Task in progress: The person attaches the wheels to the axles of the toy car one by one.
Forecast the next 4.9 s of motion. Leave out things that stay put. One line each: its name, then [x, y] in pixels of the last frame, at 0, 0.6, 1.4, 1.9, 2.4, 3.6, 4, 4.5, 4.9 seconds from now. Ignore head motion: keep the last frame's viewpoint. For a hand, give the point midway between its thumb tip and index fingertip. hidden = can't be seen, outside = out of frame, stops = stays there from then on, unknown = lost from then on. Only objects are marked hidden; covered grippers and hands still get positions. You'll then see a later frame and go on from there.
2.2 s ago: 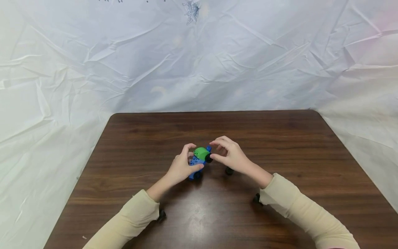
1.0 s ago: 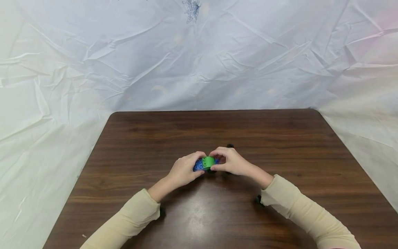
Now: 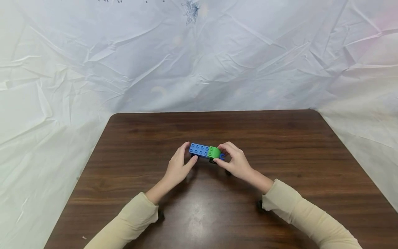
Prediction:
blue and green toy block car: [206, 152] [201, 158] [200, 159] [199, 158] [198, 157] [195, 156] [192, 158] stops
right hand: [216, 156] [209, 164] [205, 168] [204, 168] [205, 165] [206, 166] [211, 168] [225, 170] [229, 173]

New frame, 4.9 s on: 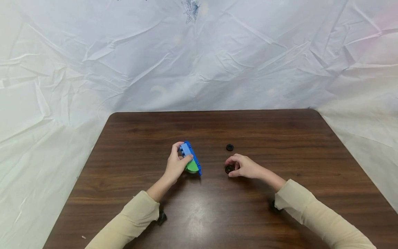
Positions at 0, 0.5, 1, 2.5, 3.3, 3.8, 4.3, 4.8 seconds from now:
black toy wheel: [229, 169] [230, 170] [229, 170] [221, 158] [208, 163] [204, 166] stops
right hand: [228, 171] [229, 172] [229, 172] [221, 160] [205, 166] [203, 169] stops

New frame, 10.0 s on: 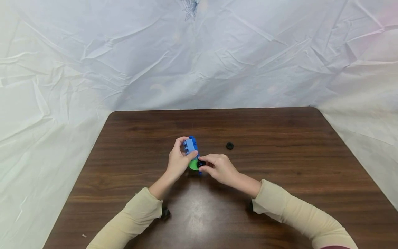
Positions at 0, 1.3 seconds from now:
right hand: [199, 166] [217, 154]

